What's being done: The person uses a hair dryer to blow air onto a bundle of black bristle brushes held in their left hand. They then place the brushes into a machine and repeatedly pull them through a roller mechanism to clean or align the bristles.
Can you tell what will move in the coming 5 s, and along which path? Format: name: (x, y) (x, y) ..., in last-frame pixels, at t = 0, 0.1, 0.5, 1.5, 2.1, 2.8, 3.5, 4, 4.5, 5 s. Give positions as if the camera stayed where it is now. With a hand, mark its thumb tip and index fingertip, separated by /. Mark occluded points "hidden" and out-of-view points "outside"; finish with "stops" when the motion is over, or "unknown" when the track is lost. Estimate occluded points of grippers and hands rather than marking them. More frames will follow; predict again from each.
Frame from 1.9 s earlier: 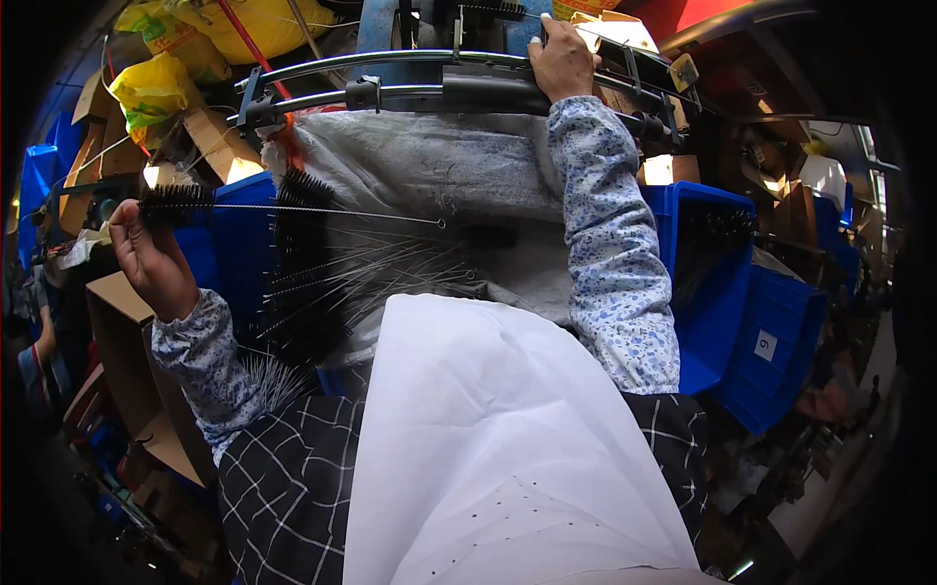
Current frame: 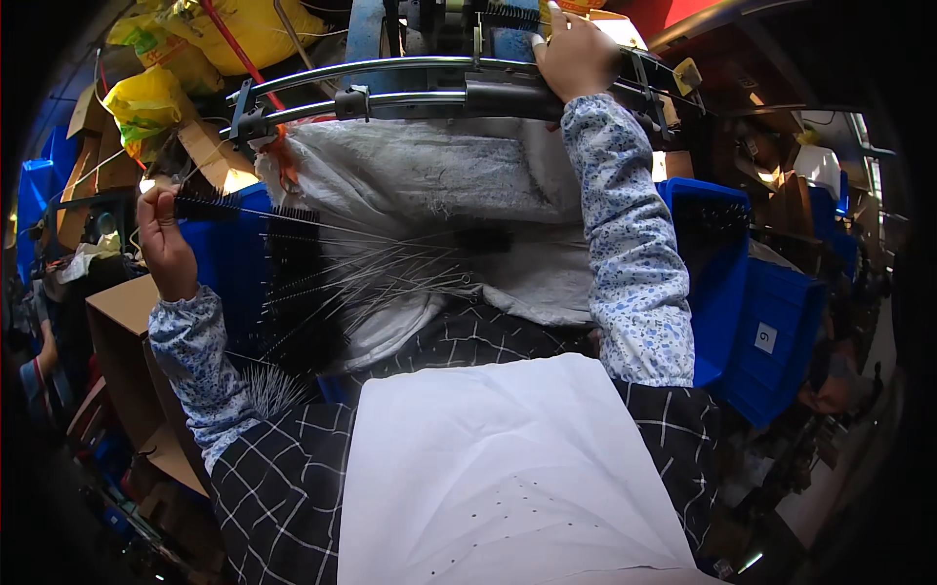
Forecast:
black bristle wire brush: (518, 16) (517, 15) (480, 12) (523, 15) hidden hidden hidden hidden hidden hidden
black bristle wire brush: (217, 206) (176, 208) (144, 233) (227, 164) (397, 173) (506, 23) (517, 15) (473, 9) (462, 8) (522, 16)
black bristle wire brush: hidden hidden hidden hidden hidden (298, 221) (170, 224) (162, 227) (172, 219) (256, 158)
sliding machine carriage with black grip: (512, 98) (512, 97) (474, 97) (516, 99) (516, 99) (516, 99) (512, 101) (465, 96) (454, 98) (513, 98)
left hand: (162, 195)/(172, 189) (117, 208)/(126, 192) (86, 245)/(89, 227) (148, 176)/(161, 158) (341, 151)/(358, 148) (259, 211)/(257, 218) (106, 231)/(111, 212) (109, 239)/(97, 221) (114, 230)/(104, 211) (176, 156)/(186, 133)
right hand: (537, 30)/(550, 6) (549, 45)/(566, 21) (515, 41)/(527, 19) (569, 25)/(576, 18) (437, 175)/(422, 164) (517, 32)/(516, 19) (546, 46)/(565, 21) (507, 40)/(520, 18) (496, 40)/(508, 18) (590, 38)/(589, 30)

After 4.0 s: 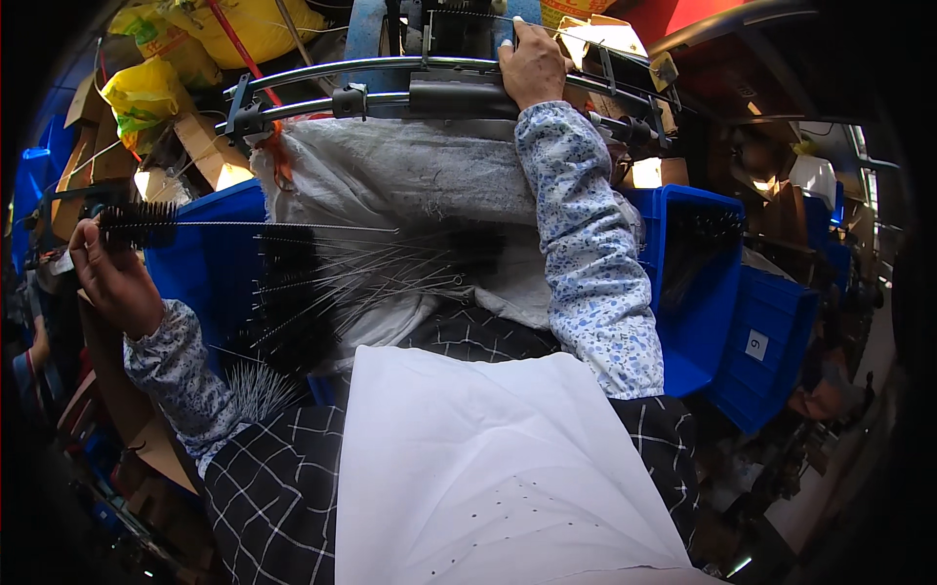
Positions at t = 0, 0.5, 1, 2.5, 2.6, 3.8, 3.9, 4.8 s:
black bristle wire brush: (471, 10) (460, 9) (521, 19) hidden hidden hidden hidden hidden
black bristle wire brush: (155, 224) (165, 216) (250, 157) (504, 25) (498, 18) (442, 10) (449, 10) (481, 191)
black bristle wire brush: hidden hidden hidden (226, 216) (219, 208) (148, 211) (150, 207) (358, 142)
sliding machine carriage with black grip: (461, 98) (449, 100) (508, 101) (508, 101) (508, 101) (416, 98) (424, 98) (507, 101)
left hand: (102, 235)/(90, 216) (107, 226)/(97, 207) (171, 153)/(181, 130) (172, 203)/(181, 200) (152, 193)/(166, 183) (83, 220)/(88, 203) (82, 216)/(89, 197) (283, 120)/(303, 118)
right hand: (504, 43)/(518, 21) (494, 42)/(507, 21) (588, 43)/(587, 35) (521, 39)/(516, 21) (522, 32)/(514, 14) (467, 40)/(480, 16) (478, 42)/(489, 18) (525, 152)/(509, 127)

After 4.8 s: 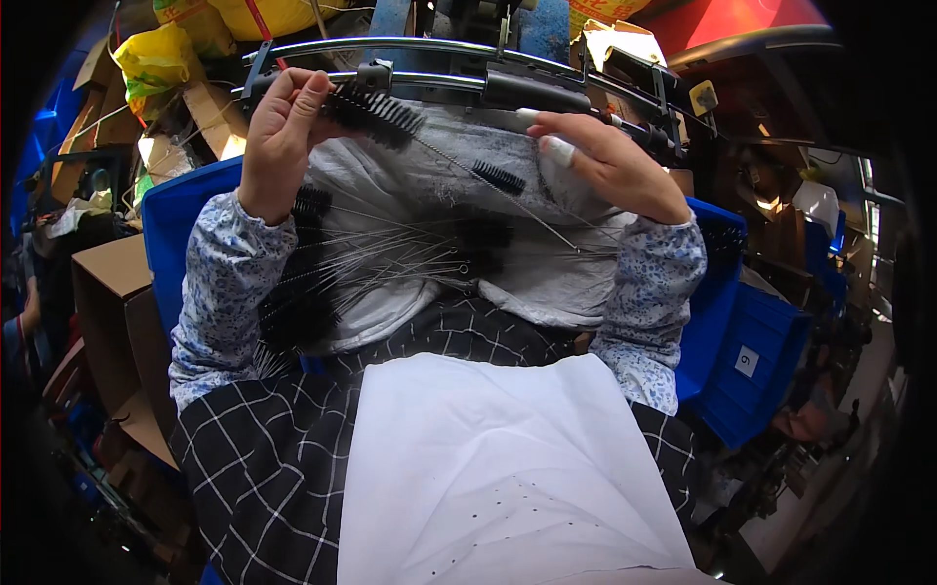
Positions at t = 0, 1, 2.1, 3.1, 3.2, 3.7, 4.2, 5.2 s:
black bristle wire brush: (384, 117) (529, 16) outside (555, 117) (500, 199) hidden hidden hidden
black bristle wire brush: hidden (278, 186) (149, 170) (323, 131) (397, 135) (542, 25) (539, 19) (541, 17)
sliding machine carriage with black grip: (536, 94) (536, 94) (446, 82) (538, 95) stops
left hand: (311, 85)/(330, 87) (240, 169)/(243, 175) (102, 177)/(92, 166) (255, 111)/(270, 97) (325, 111)/(342, 105) (273, 257)/(263, 258) (271, 261)/(263, 268) (137, 239)/(145, 224)
right hand: (549, 145)/(534, 119) (551, 31)/(547, 13) (501, 31)/(515, 13) (612, 139)/(602, 116) (543, 168)/(532, 136) (560, 40)/(561, 24) (561, 36)/(553, 15) (563, 35)/(564, 11)

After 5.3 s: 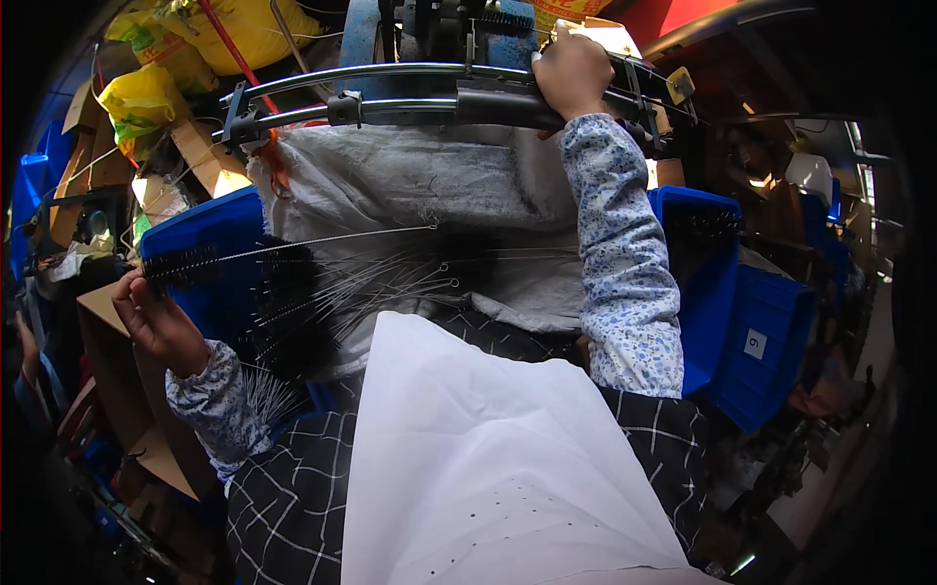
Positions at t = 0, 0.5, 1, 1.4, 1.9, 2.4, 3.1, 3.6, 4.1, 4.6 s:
black bristle wire brush: (509, 25) (478, 19) (440, 16) (516, 21) (485, 200) hidden hidden hidden hidden hidden
black bristle wire brush: (193, 265) (172, 264) (184, 251) (181, 216) (341, 166) (507, 33) (514, 22) (488, 16) (439, 14) (518, 24)
black bristle wire brush: hidden hidden hidden hidden hidden hidden (265, 243) (182, 225) (142, 252) (167, 223)
sliding machine carriage with black grip: (507, 107) (472, 104) (417, 104) (507, 106) (507, 106) (507, 106) (507, 106) (478, 104) (414, 104) (514, 103)
left hand: (132, 285)/(139, 269) (113, 294)/(118, 277) (117, 278)/(122, 264) (120, 249)/(125, 233) (268, 164)/(280, 156) (257, 261)/(252, 261) (226, 237)/(231, 239) (127, 227)/(138, 214) (88, 265)/(93, 248) (108, 231)/(115, 211)
right hand: (546, 49)/(555, 23) (515, 49)/(527, 24) (472, 45)/(484, 21) (558, 38)/(563, 27) (553, 168)/(538, 144) (526, 45)/(528, 31) (538, 38)/(538, 14) (520, 50)/(534, 26) (475, 38)/(479, 20) (554, 43)/(561, 29)

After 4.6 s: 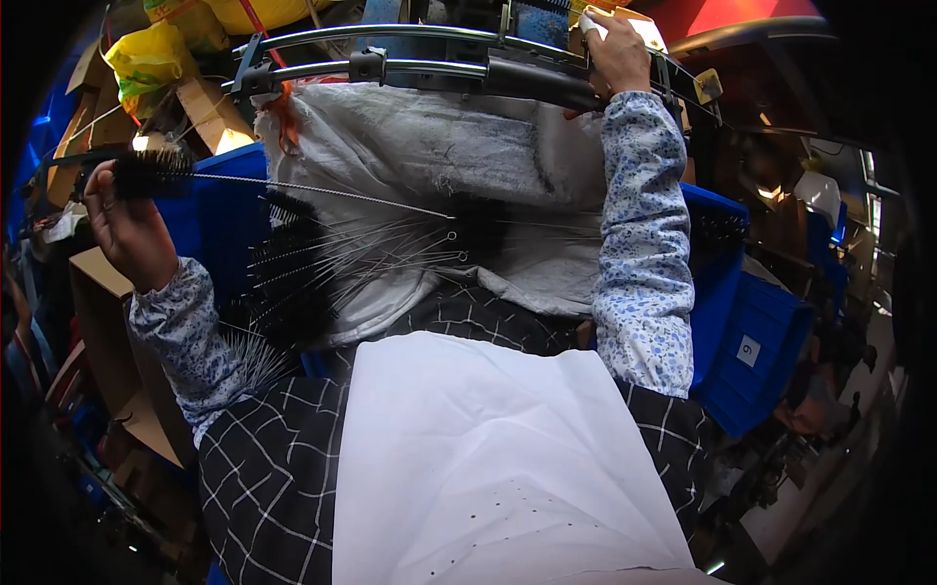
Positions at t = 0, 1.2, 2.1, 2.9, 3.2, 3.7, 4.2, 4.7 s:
black bristle wire brush: (167, 174) (539, 9) outside outside (541, 8) (546, 87) hidden hidden
black bristle wire brush: hidden (288, 210) (130, 157) (132, 183) (131, 200) (216, 139) (538, 51) (543, 12)
sliding machine carriage with black grip: (539, 80) (531, 82) (514, 80) (441, 72) (528, 88) (544, 86) stops
left hand: (104, 181)/(113, 161) (261, 195)/(262, 198) (79, 165)/(86, 149) (68, 198)/(74, 174) (73, 207)/(78, 183) (160, 117)/(181, 102) (335, 216)/(322, 177) (293, 247)/(290, 205)
right hand: (586, 27)/(593, 15) (559, 21)/(560, 10) (561, 32)/(577, 12) (512, 20)/(518, 3) (576, 40)/(584, 23) (604, 107)/(593, 89) (542, 78)/(545, 57) (559, 27)/(557, 13)

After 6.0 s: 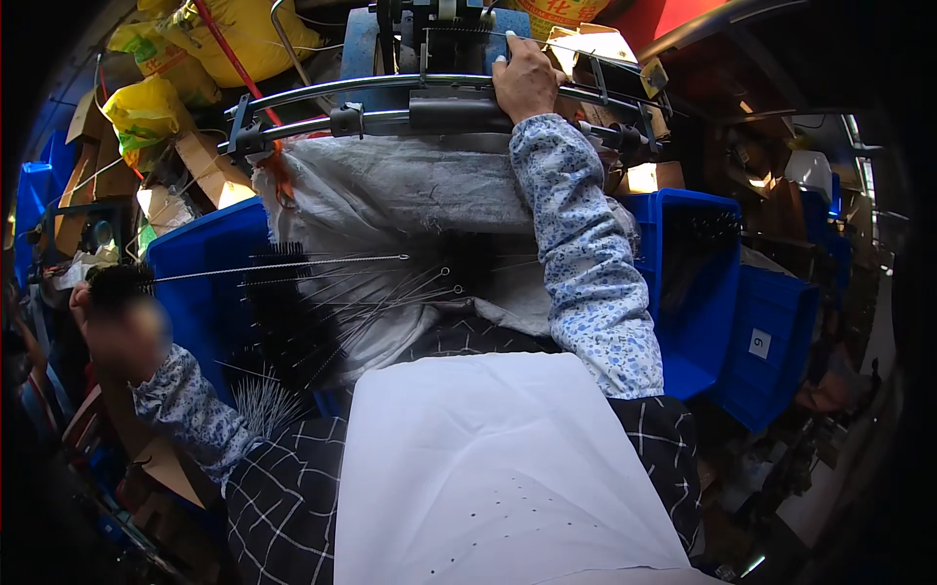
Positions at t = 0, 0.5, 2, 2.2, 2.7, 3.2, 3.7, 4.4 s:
black bristle wire brush: (466, 32) (443, 29) hidden hidden hidden hidden hidden hidden
black bristle wire brush: (132, 284) (209, 236) (501, 38) (501, 40) (500, 37) (499, 38) (495, 34) (510, 34)
black bristle wire brush: hidden hidden (276, 284) (270, 277) (154, 295) (165, 302) stops
sliding machine carriage with black grip: (460, 113) (425, 115) (509, 115) stops
left hand: (82, 297)/(87, 281) (138, 232)/(151, 218) (241, 283)/(242, 290) (224, 275)/(228, 280) (97, 321)/(102, 297) (103, 322)/(108, 297) (114, 319)/(116, 295) (110, 320)/(110, 294)
right hand: (500, 59)/(512, 36) (476, 57)/(484, 38) (517, 50)/(515, 35) (517, 51)/(514, 36) (521, 50)/(512, 33) (520, 47)/(513, 34) (519, 44)/(508, 29) (543, 62)/(561, 36)

